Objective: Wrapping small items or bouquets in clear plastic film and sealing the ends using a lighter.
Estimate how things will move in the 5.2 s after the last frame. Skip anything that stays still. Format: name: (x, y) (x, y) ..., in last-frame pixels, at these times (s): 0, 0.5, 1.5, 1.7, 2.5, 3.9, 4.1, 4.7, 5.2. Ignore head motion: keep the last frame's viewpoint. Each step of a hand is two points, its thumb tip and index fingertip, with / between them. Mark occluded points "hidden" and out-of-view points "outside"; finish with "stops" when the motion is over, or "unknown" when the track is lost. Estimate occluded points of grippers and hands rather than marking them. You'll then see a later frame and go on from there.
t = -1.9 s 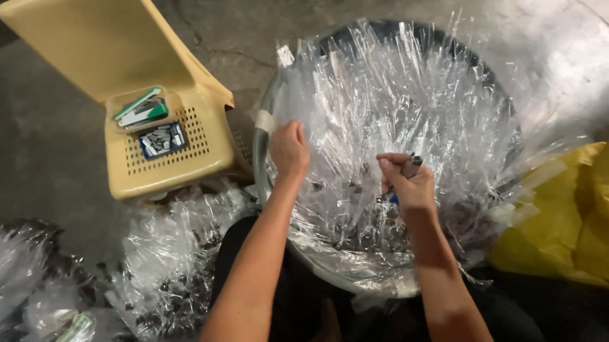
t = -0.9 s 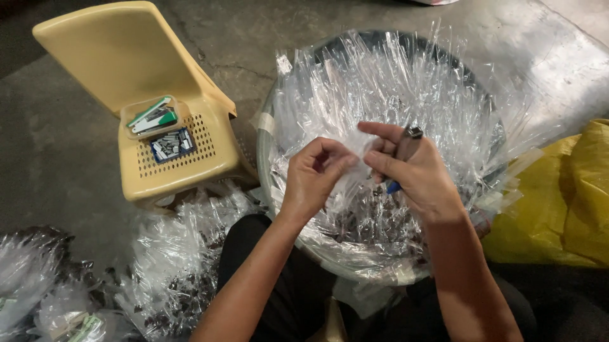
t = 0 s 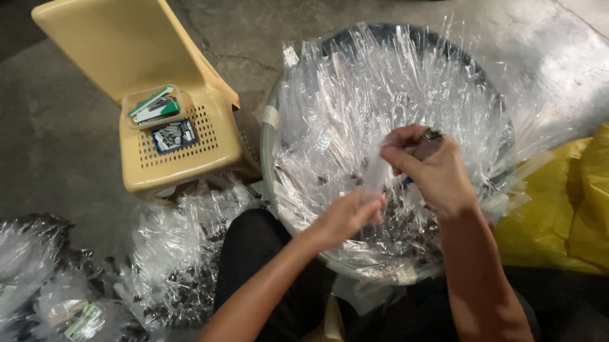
metal stapler with blue end: (423, 150) (462, 148) (423, 154) (422, 161) (389, 171) (372, 153) (413, 152) (421, 147) (438, 140)
bunch of clear plastic sleeves: (375, 178) (389, 158) (376, 182) (361, 176) (356, 176) hidden hidden hidden hidden
bunch of clear plastic sleeves: hidden hidden hidden hidden hidden hidden (315, 132) (340, 133) (361, 155)
left hand: (379, 206)/(386, 203) (299, 127)/(282, 117) (372, 164)/(378, 162) (356, 198)/(349, 159) (355, 171)/(358, 192) (276, 154)/(272, 140) (313, 130)/(310, 127) (348, 107)/(332, 99) (361, 130)/(348, 121)
right hand: (383, 153)/(388, 147) (419, 148)/(421, 155) (380, 155)/(383, 147) (378, 162)/(381, 157) (386, 146)/(370, 144) (351, 157)/(351, 151) (385, 148)/(386, 145) (383, 140)/(386, 136) (398, 128)/(404, 126)

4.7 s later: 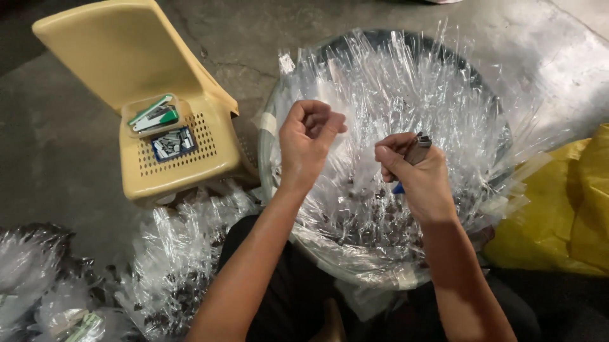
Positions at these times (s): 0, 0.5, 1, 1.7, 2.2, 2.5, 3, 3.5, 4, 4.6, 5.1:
metal stapler with blue end: (416, 155) (432, 148) (404, 157) (409, 164) (408, 157) (411, 155) (380, 174) (390, 151) (295, 224) (421, 175) (421, 169)
bunch of clear plastic sleeves: (335, 143) (356, 165) (351, 176) (351, 194) (357, 186) (354, 194) (344, 188) (330, 217) (180, 273) hidden hidden
left hand: (342, 117)/(326, 109) (355, 141)/(342, 131) (364, 146)/(345, 142) (369, 176)/(364, 181) (377, 191)/(380, 173) (364, 180)/(372, 196) (342, 178)/(342, 201) (314, 246)/(307, 262) (209, 282)/(183, 275) (338, 159)/(314, 140) (355, 136)/(354, 132)
right hand: (378, 149)/(381, 144) (393, 137)/(399, 134) (363, 156)/(366, 149) (364, 176)/(364, 165) (357, 167)/(366, 159) (365, 163)/(375, 160) (378, 146)/(354, 148) (385, 118)/(377, 154) (280, 239)/(287, 216) (393, 170)/(394, 168) (385, 165)/(388, 158)

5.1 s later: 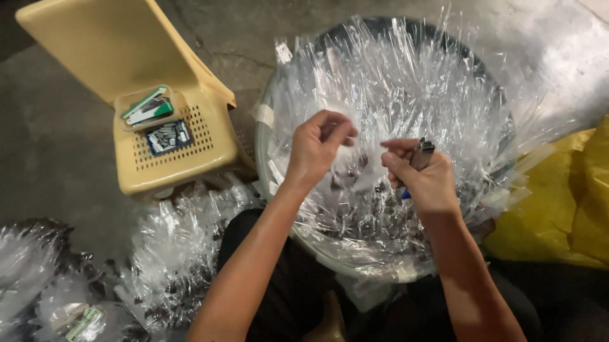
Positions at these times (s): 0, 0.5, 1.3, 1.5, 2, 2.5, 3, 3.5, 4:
metal stapler with blue end: (420, 160) (422, 150) (485, 154) (478, 153) (450, 155) (439, 153) (436, 142) (449, 146) (429, 155)
bunch of clear plastic sleeves: (345, 149) (358, 181) (402, 159) (404, 152) (390, 177) (378, 167) (373, 168) (369, 169) (360, 174)
left hand: (352, 126)/(351, 123) (356, 161)/(370, 159) (317, 163)/(295, 141) (308, 150)/(310, 159) (320, 150)/(311, 143) (352, 126)/(347, 112) (375, 161)/(358, 138) (360, 151)/(346, 138) (368, 160)/(362, 152)
right hand: (383, 156)/(386, 149) (379, 150)/(380, 138) (440, 158)/(441, 159) (434, 158)/(441, 163) (408, 150)/(413, 150) (398, 150)/(403, 145) (391, 140)/(391, 119) (406, 148)/(407, 140) (388, 155)/(391, 148)

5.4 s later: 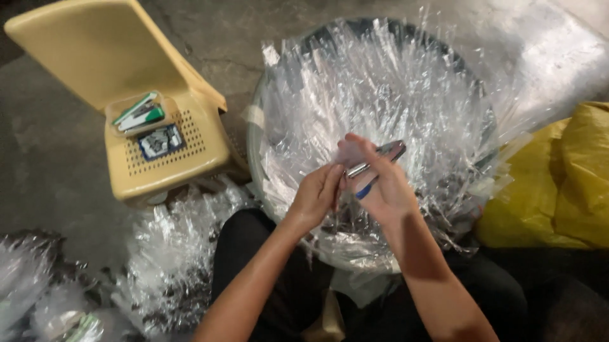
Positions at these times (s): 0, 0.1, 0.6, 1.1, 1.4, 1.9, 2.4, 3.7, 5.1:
metal stapler with blue end: (375, 164) (379, 157) (383, 145) (325, 130) (332, 129) (399, 127) (391, 132) (442, 142) (426, 134)
bunch of clear plastic sleeves: (342, 176) (341, 177) (239, 208) (171, 246) hidden hidden hidden hidden hidden
bunch of clear plastic sleeves: hidden hidden hidden hidden hidden (302, 118) (341, 151) (376, 152) (361, 158)
left hand: (339, 166)/(347, 187) (336, 174)/(337, 196) (240, 227)/(254, 231) (193, 256)/(161, 255) (281, 148)/(273, 134) (300, 105)/(301, 107) (344, 141)/(333, 132) (316, 92)/(321, 80) (355, 164)/(361, 190)
right hand: (366, 143)/(350, 138) (378, 132)/(351, 136) (373, 122)/(371, 136) (311, 131)/(319, 127) (318, 135)/(319, 129) (366, 124)/(368, 121) (353, 128)/(353, 115) (401, 141)/(403, 140) (396, 114)/(397, 107)

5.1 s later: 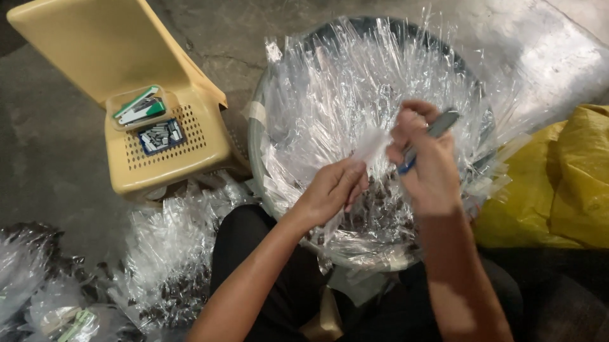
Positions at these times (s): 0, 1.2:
metal stapler with blue end: (430, 135) (373, 147)
bunch of clear plastic sleeves: (364, 157) (170, 261)
left hand: (359, 163)/(363, 189) (184, 270)/(156, 273)
right hand: (400, 115)/(402, 107) (360, 150)/(360, 145)

